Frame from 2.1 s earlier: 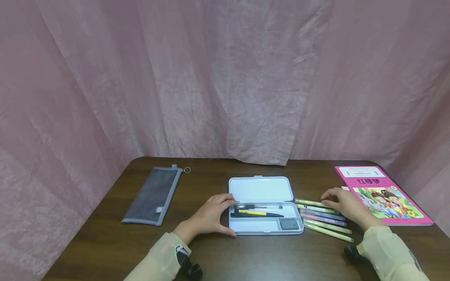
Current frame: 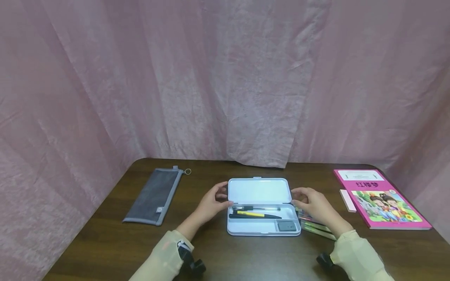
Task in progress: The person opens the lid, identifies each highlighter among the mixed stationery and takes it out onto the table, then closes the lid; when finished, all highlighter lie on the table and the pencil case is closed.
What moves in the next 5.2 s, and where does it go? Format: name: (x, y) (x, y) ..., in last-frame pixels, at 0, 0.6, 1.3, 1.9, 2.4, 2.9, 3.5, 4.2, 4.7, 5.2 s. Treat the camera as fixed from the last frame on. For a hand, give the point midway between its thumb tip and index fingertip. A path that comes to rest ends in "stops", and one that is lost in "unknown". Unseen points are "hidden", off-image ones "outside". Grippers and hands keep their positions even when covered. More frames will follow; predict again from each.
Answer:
pale blue plastic pencil case: (262, 208) (262, 207) (262, 207) (263, 207) (263, 207) (264, 209) (263, 211) (264, 213) (263, 214) (263, 217)
left hand: (228, 191) (229, 196) (229, 195) (228, 192) (228, 194) (229, 197) (229, 199) (229, 200) stops
right hand: (289, 198) (287, 200) (289, 199) (290, 200) (290, 200) (289, 201) (286, 189) (283, 184) (282, 186) (282, 193)

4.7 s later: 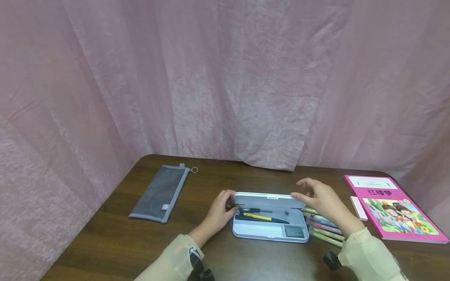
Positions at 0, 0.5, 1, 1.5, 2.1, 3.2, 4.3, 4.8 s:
left hand: (235, 202) (237, 204) (239, 210) (246, 212) (250, 216) stops
right hand: (291, 190) (290, 197) (290, 204) (287, 214) (283, 221) stops

